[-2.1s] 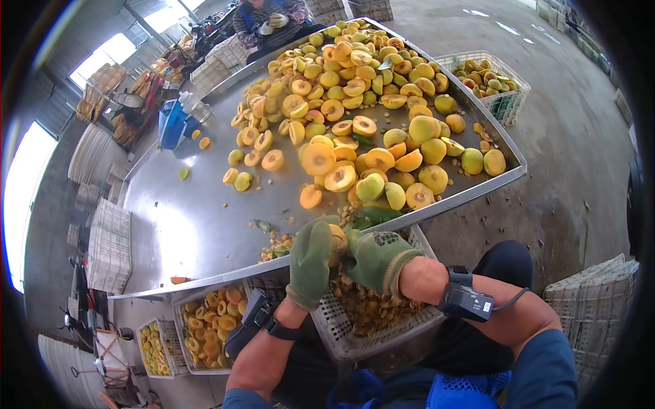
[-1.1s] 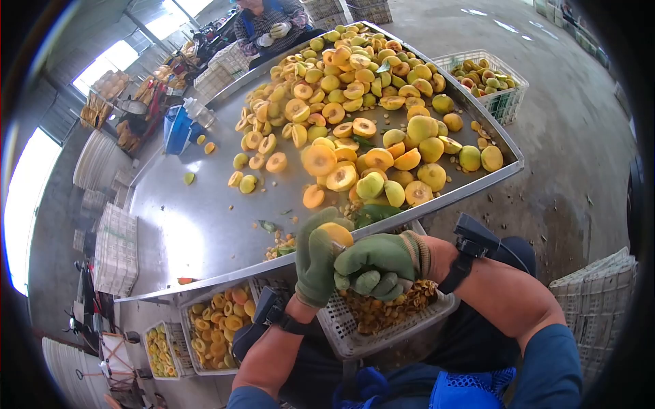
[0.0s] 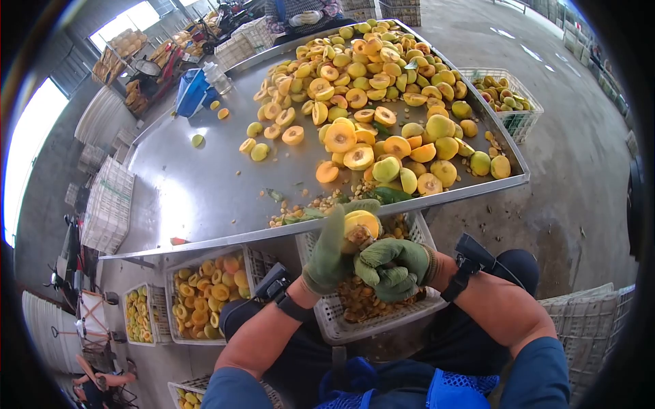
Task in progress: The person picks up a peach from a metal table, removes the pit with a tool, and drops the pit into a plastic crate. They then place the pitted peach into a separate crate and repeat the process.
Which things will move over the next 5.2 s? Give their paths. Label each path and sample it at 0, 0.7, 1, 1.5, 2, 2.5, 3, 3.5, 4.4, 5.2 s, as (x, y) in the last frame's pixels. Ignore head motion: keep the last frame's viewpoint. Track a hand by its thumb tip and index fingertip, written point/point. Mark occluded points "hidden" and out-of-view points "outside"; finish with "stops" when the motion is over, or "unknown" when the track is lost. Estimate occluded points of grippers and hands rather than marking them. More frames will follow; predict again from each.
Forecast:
metal pitting tool: (364, 244) (373, 254) (376, 257) (381, 261) (378, 266) (370, 247) (377, 241) (374, 237) (377, 177) (361, 214)
yellow peach half: (360, 227) (356, 236) (315, 211) (223, 240) hidden hidden hidden hidden hidden hidden
small orange peach half: (327, 172) (327, 172) (327, 172) (327, 172) (327, 172) (333, 163) (221, 242) hidden hidden hidden
yellow peach half: (359, 157) (359, 157) (359, 157) (359, 157) (359, 157) (359, 157) (359, 157) (359, 157) (355, 208) (353, 212)
left hand: (344, 214)/(370, 207) (338, 227)/(364, 216) (332, 228)/(324, 201) (213, 229)/(225, 225) (192, 267)/(183, 261) (338, 167)/(326, 161) (206, 227)/(215, 234) (272, 179)/(270, 174) (354, 179)/(366, 176) (344, 187)/(355, 188)
right hand: (366, 253)/(372, 280) (379, 279)/(384, 293) (385, 287)/(379, 276) (376, 278)/(394, 271) (374, 281)/(396, 271) (363, 262)/(377, 254) (373, 259)/(387, 253) (369, 249)/(383, 245) (367, 188)/(364, 188) (364, 230)/(370, 217)

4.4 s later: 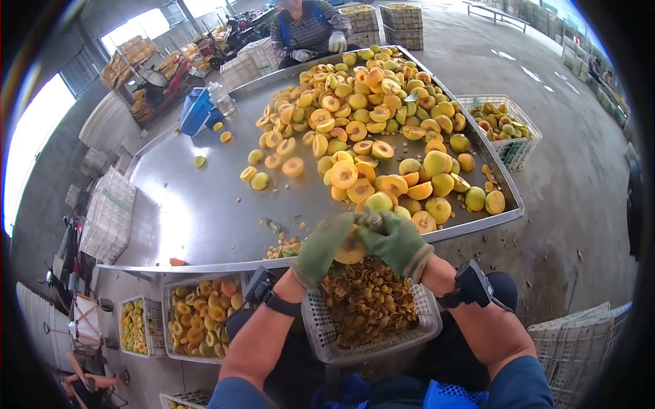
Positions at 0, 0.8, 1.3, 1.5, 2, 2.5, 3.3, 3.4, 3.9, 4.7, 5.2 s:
metal pitting tool: (370, 220) (354, 254) hidden hidden hidden hidden (362, 274) (359, 289) (362, 282) (341, 303) (371, 268)
yellow peach half: (349, 248) (347, 252) (352, 246) (352, 246) (352, 255) (351, 246) (331, 244) (321, 246) (268, 261) hidden hidden
left hand: (348, 222)/(361, 217) (338, 229)/(350, 228) (344, 236)/(348, 230) (342, 238)/(345, 230) (346, 235)/(357, 237) (346, 241)/(350, 226) (305, 225)/(338, 217) (302, 229)/(330, 220) (249, 238)/(277, 236) (174, 302)/(175, 295) (344, 173)/(328, 155)
right hand: (360, 231)/(359, 229) (357, 270)/(363, 256) (350, 271)/(357, 264) (346, 274)/(353, 268) (354, 277)/(359, 265) (356, 294)/(362, 299) (364, 298)/(364, 316) (359, 313)/(360, 325) (368, 312)/(366, 319) (343, 325)/(353, 326) (368, 285)/(378, 284)

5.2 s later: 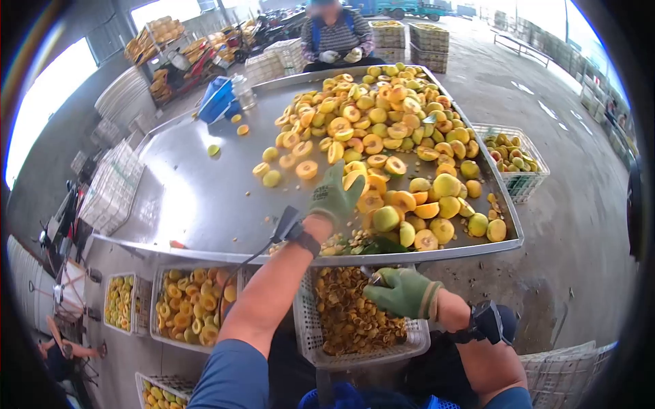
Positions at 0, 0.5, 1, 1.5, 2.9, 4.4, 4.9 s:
metal pitting tool: (372, 276) (386, 232) (371, 236) (366, 253) hidden (367, 304) (345, 303)
large orange peach half: (355, 182) (367, 216) (345, 241) (357, 249) (361, 254) (199, 286) hidden
left hand: (358, 182)/(345, 162) (362, 212)/(363, 202) (339, 225)/(354, 227) (352, 235)/(360, 228) (361, 254)/(367, 235) (192, 285)/(193, 278) (186, 291)/(184, 285)
right hand: (368, 291)/(377, 293) (375, 238)/(376, 254) (362, 245)/(372, 245) (364, 266)/(376, 261) (372, 295)/(376, 308) (363, 321)/(369, 331) (345, 321)/(358, 326)

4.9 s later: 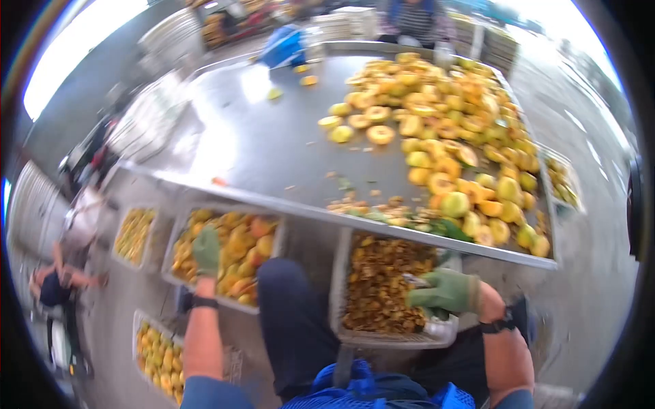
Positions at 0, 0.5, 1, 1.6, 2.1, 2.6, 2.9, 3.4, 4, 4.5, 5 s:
metal pitting tool: (416, 280) (455, 261) (488, 236) (447, 243) (438, 246) hidden hidden hidden (448, 256) (460, 255) (448, 273)
green-skinned peach half: (455, 204) (461, 205) (420, 186) (412, 235) (413, 246) (425, 243) (428, 242) (429, 236) (428, 241) (435, 242) (415, 239)
left hand: (219, 235)/(218, 227) (469, 207)/(476, 191) (437, 173)/(450, 173) (441, 244)/(447, 227) (443, 221)/(448, 230) (446, 224)/(451, 224) (450, 225)/(456, 224) (445, 223)/(451, 222) (448, 236)/(453, 221) (456, 232)/(459, 222) (430, 228)/(439, 216)
right hand: (413, 300)/(420, 307) (455, 278)/(455, 291) (481, 245)/(472, 256) (443, 254)/(448, 248) (436, 256)/(443, 248) (429, 263)/(432, 255) (433, 263)/(432, 259) (438, 262)/(436, 255) (439, 269)/(433, 273) (451, 273)/(449, 289) (446, 286)/(432, 306)

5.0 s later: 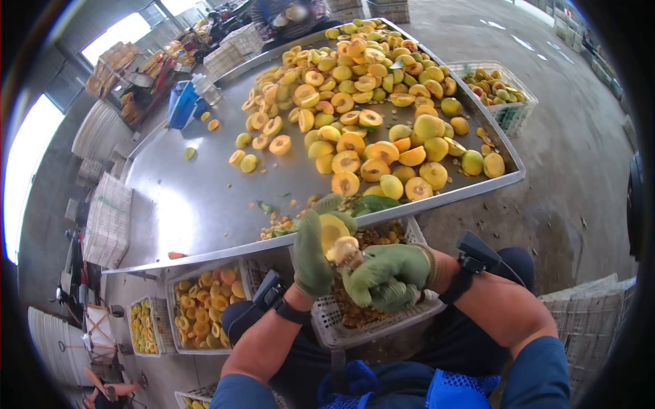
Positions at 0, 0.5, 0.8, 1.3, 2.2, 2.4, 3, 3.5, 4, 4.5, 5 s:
metal pitting tool: (351, 261) (373, 267) (382, 270) (379, 233) (348, 215) (351, 218) (359, 229) (366, 238) (359, 239) (351, 246) (356, 267)
green-skinned peach half: (334, 232) (271, 229) hidden hidden hidden hidden hidden hidden hidden hidden hidden
orange peach half: (346, 184) (346, 184) (346, 184) (354, 179) (338, 209) (342, 211) (347, 213) (349, 222) (340, 228) (347, 231) (319, 223)
left hand: (316, 223)/(335, 202) (256, 221)/(264, 209) (192, 278)/(186, 272) (356, 182)/(342, 168) (320, 194)/(341, 190) (330, 200)/(342, 192) (339, 206)/(345, 195) (358, 215)/(367, 206) (347, 222)/(358, 203) (333, 220)/(353, 211) (290, 205)/(327, 199)
right hand: (350, 276)/(353, 299) (371, 286)/(392, 277) (380, 284)/(397, 275) (377, 246)/(389, 243) (347, 226)/(355, 215) (345, 232)/(354, 223) (347, 247)/(346, 245) (359, 258)/(366, 264) (353, 262)/(360, 282) (345, 271)/(354, 288) (358, 293)/(367, 311)

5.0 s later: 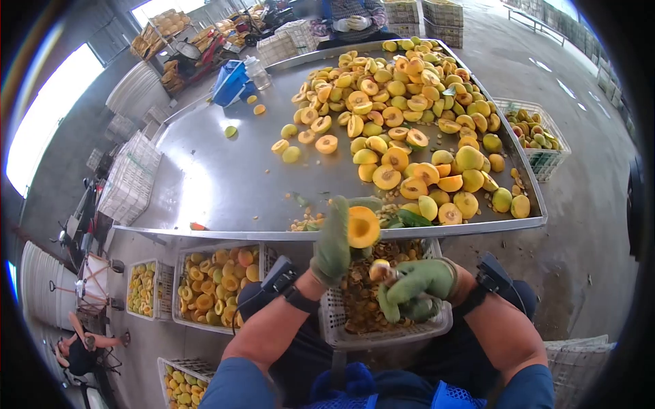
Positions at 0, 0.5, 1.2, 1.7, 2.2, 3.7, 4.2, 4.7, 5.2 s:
metal pitting tool: (389, 274) (389, 277) (406, 254) (391, 229) hidden hidden (393, 288) (398, 277) (398, 223)
yellow peach half: (365, 156) (365, 156) (357, 160) (370, 219) (369, 225) (323, 227) hidden hidden hidden
yellow peach half: (367, 173) (367, 173) (367, 173) (367, 173) (367, 173) (367, 173) (367, 173) (373, 174) (372, 194)
left hand: (344, 205)/(373, 206) (229, 258)/(226, 250) (359, 147)/(360, 151) (373, 215)/(380, 205) (370, 213)/(377, 205) (302, 207)/(333, 208) (218, 240)/(221, 231) (372, 182)/(374, 163) (372, 205)/(383, 191)
right hand: (387, 298)/(390, 316) (388, 277)/(410, 291) (401, 268)/(407, 265) (384, 241)/(396, 240) (374, 250)/(381, 246) (380, 295)/(402, 299) (391, 301)/(397, 296) (399, 289)/(404, 287) (394, 237)/(404, 238)

